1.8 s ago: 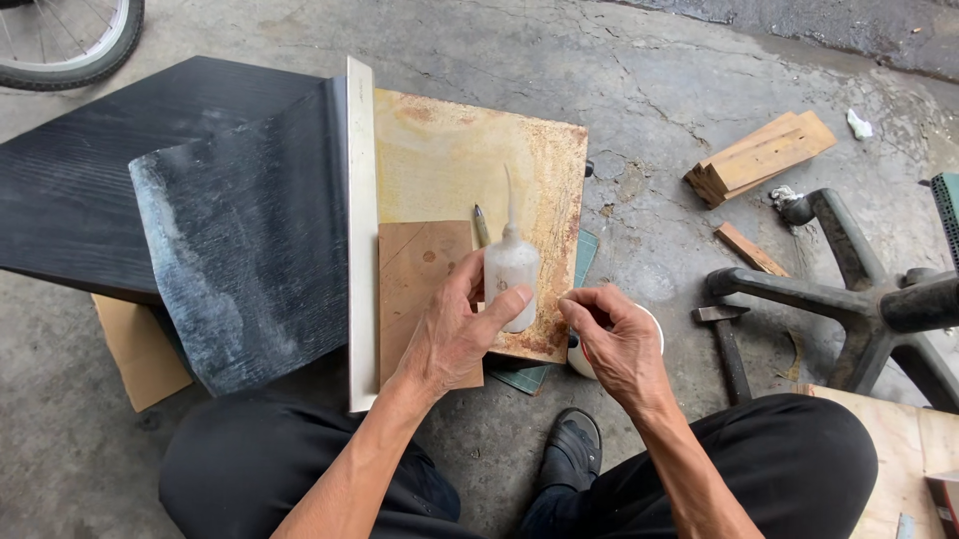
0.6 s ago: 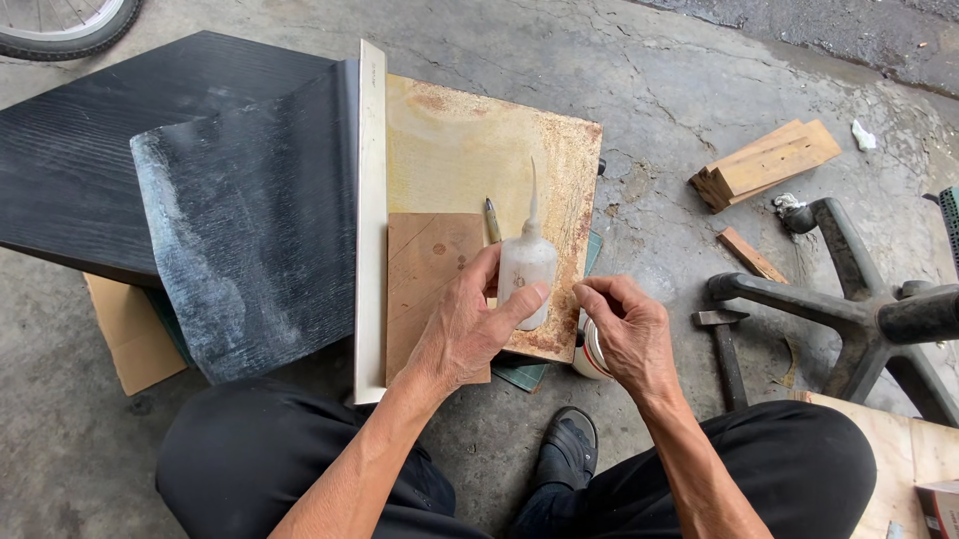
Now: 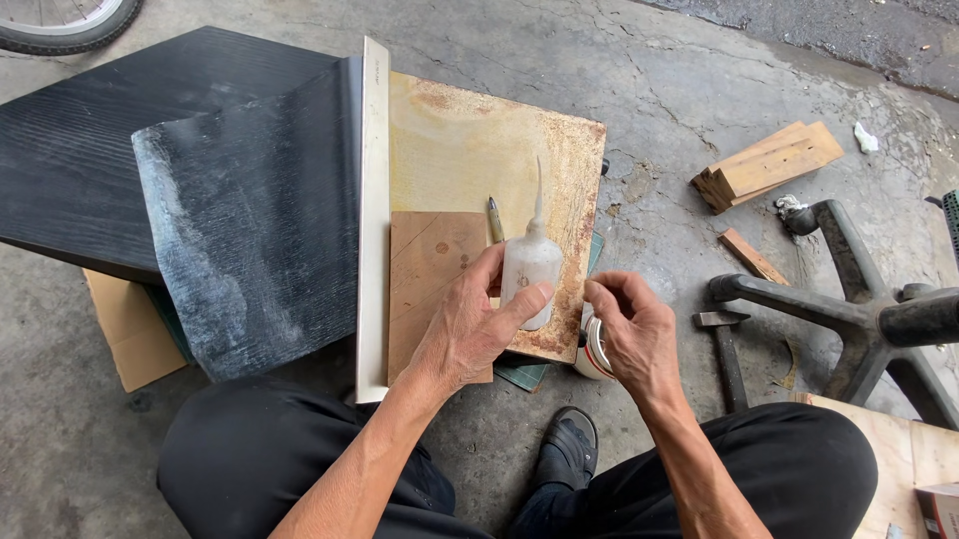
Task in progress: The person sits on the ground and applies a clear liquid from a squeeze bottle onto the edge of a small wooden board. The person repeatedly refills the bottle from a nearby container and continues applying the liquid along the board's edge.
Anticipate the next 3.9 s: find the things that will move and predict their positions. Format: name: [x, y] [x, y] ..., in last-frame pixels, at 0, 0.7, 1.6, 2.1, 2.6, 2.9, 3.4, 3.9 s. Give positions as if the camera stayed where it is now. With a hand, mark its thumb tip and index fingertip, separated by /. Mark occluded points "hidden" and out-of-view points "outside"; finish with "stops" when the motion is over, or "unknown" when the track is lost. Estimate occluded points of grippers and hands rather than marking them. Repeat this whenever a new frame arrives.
translucent squeeze bottle with long nozzle: [530, 274] [531, 273] [532, 274] [532, 273] [579, 267] [632, 260] [667, 307] [668, 311]
left hand: [554, 290]/[532, 255] [555, 289]/[532, 254] [555, 287]/[531, 255] [556, 287]/[533, 255] [609, 280]/[569, 242] [664, 266]/[621, 228] [565, 354]/[570, 305] [577, 358]/[566, 306]
right hand: [590, 286]/[590, 286] [600, 288]/[600, 288] [579, 271]/[576, 273] [581, 264]/[576, 270] [588, 324]/[609, 246] [609, 301]/[649, 229] [651, 332]/[679, 286] [652, 334]/[679, 289]

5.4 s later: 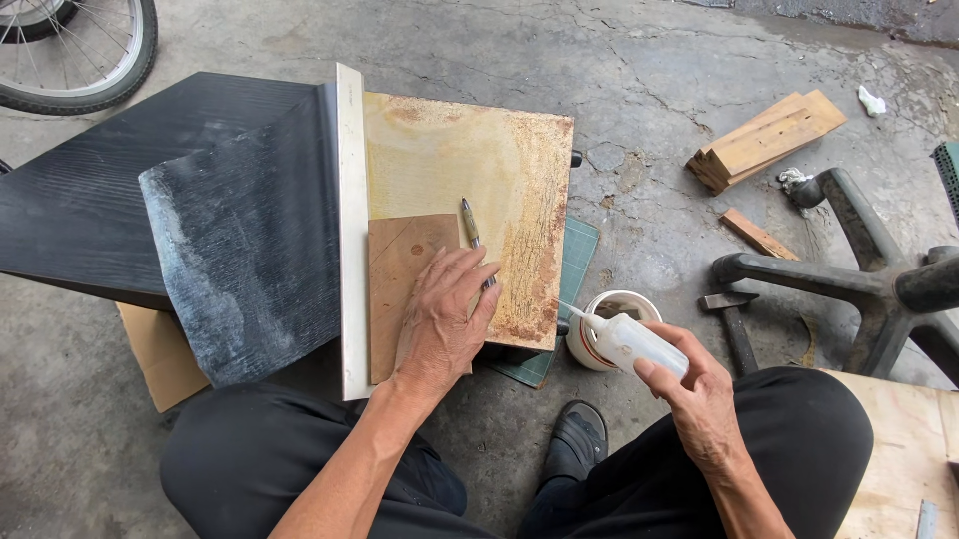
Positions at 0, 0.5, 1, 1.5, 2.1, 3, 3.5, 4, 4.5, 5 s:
translucent squeeze bottle with long nozzle: [638, 346] [641, 342] [640, 342] [639, 343] [638, 343] [639, 345] [645, 344] [654, 346] stops
left hand: [494, 285]/[498, 264] [494, 286]/[497, 265] [494, 286]/[498, 263] [494, 286]/[498, 263] [495, 286]/[499, 262] [494, 286]/[498, 263] [494, 288]/[500, 263] [529, 302]/[532, 287] [552, 304]/[548, 301] [552, 298]/[550, 294]
right hand: [641, 365]/[638, 330] [640, 358]/[643, 327] [639, 359]/[642, 328] [638, 361]/[640, 331] [636, 361]/[639, 330] [636, 362]/[638, 330] [644, 360]/[647, 328] [662, 360]/[654, 329] [665, 362]/[655, 330] [669, 364]/[656, 331]

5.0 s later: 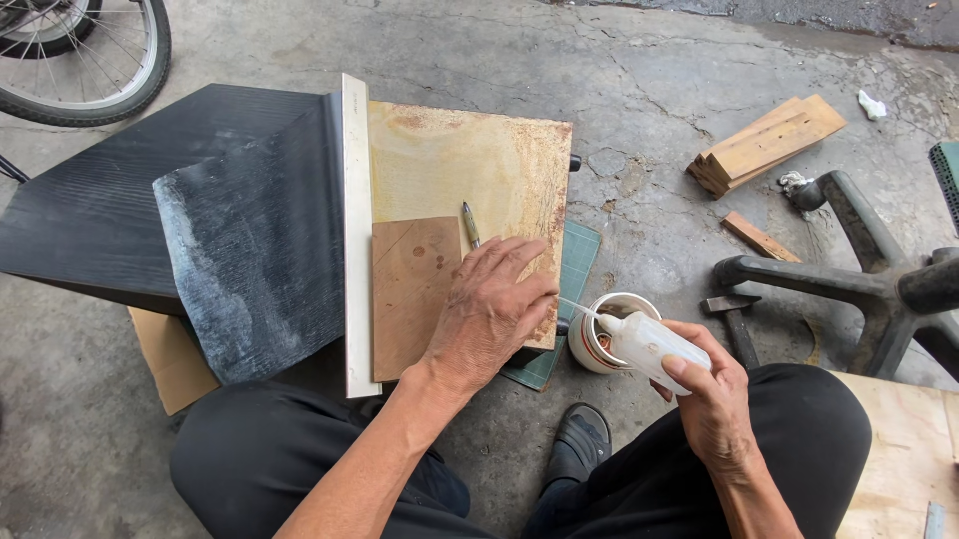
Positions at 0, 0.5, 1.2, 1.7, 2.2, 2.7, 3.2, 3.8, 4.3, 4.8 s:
translucent squeeze bottle with long nozzle: [658, 349] [659, 343] [642, 342] [642, 339] [650, 342] [549, 289] [485, 256] [493, 260] stops
left hand: [551, 297]/[549, 292] [522, 289]/[521, 282] [513, 293]/[493, 307] [545, 334]/[520, 360] [593, 362]/[597, 362] [578, 303]/[537, 262] [516, 264]/[478, 234] stops
right hand: [668, 362]/[655, 330] [664, 354]/[658, 326] [641, 356]/[642, 327] [643, 357]/[643, 327] [657, 354]/[652, 322] [649, 286]/[633, 287] [610, 351]/[605, 352] [585, 350]/[588, 349] [605, 330]/[604, 330] [569, 291]/[572, 289]

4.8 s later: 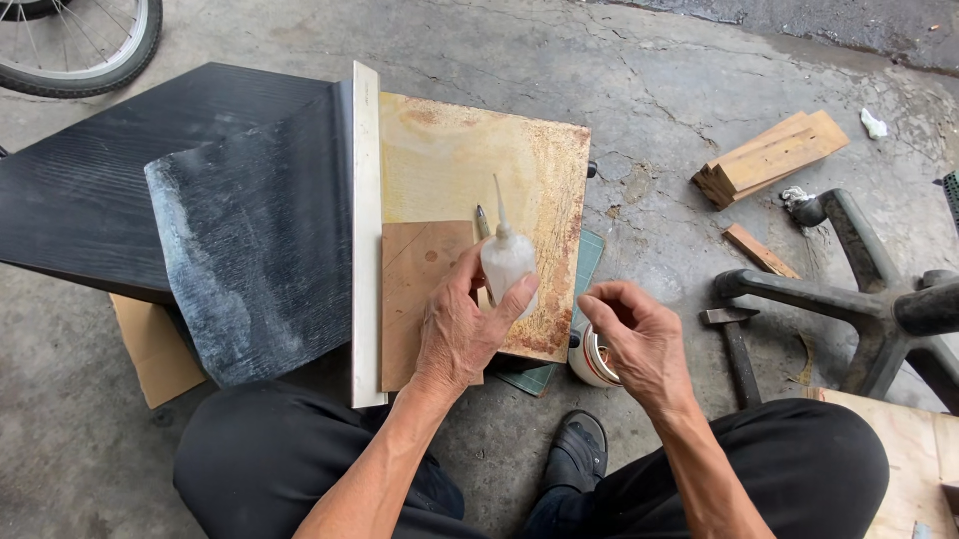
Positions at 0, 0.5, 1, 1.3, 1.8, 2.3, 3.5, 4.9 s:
right hand: [584, 302]/[587, 300] [564, 299]/[564, 301] [564, 300]/[562, 302] [563, 302]/[566, 301] [562, 302]/[568, 295] [555, 292]/[576, 303] [558, 336]/[569, 348] [565, 340]/[571, 346]

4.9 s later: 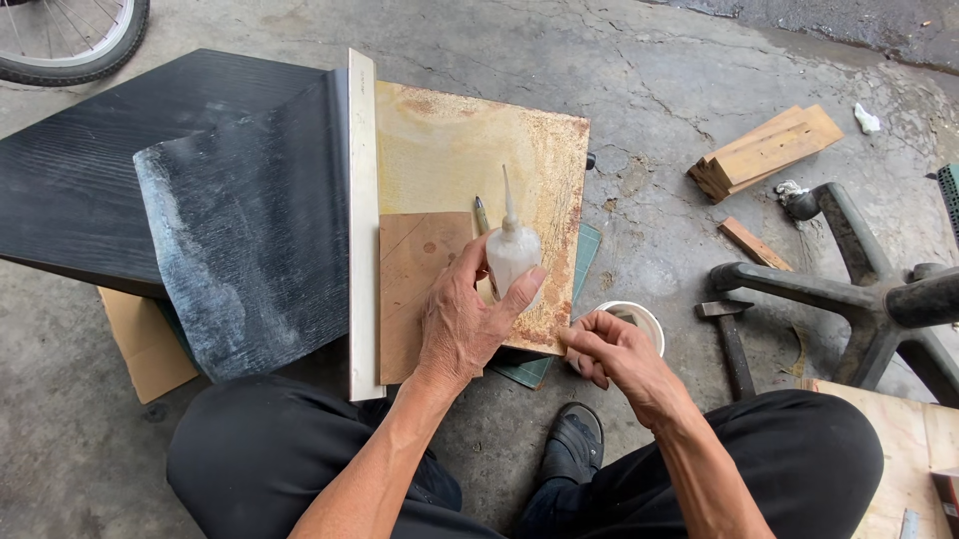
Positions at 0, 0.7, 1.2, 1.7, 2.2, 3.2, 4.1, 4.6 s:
translucent squeeze bottle with long nozzle: [514, 264] [590, 317] [660, 372] stops
left hand: [541, 272]/[503, 235] [616, 345]/[588, 293] [569, 322]/[561, 293] [480, 274]/[478, 254] [478, 277]/[477, 257] [483, 281]/[481, 259] stops
right hand: [562, 335]/[567, 340] [601, 373]/[621, 298] [654, 400]/[654, 345] [666, 384]/[664, 363] [649, 387]/[657, 370] stops

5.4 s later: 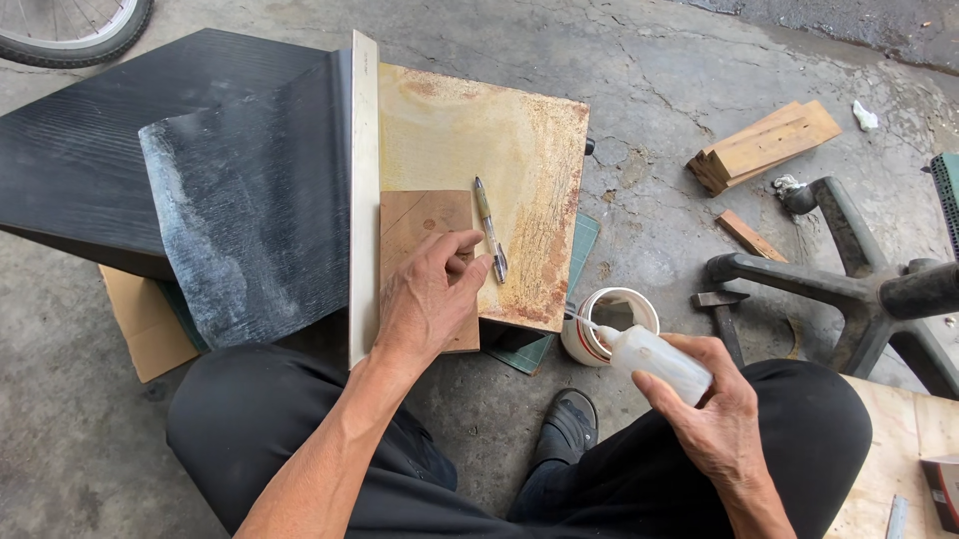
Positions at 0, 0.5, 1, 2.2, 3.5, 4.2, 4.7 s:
translucent squeeze bottle with long nozzle: [658, 364] [656, 364] [654, 364] [654, 363] [646, 327] stops
right hand: [639, 378]/[656, 347] [635, 381]/[654, 343] [632, 382]/[655, 345] [632, 381]/[654, 346] [639, 332]/[650, 324] [636, 335]/[654, 322] [631, 333]/[648, 321]

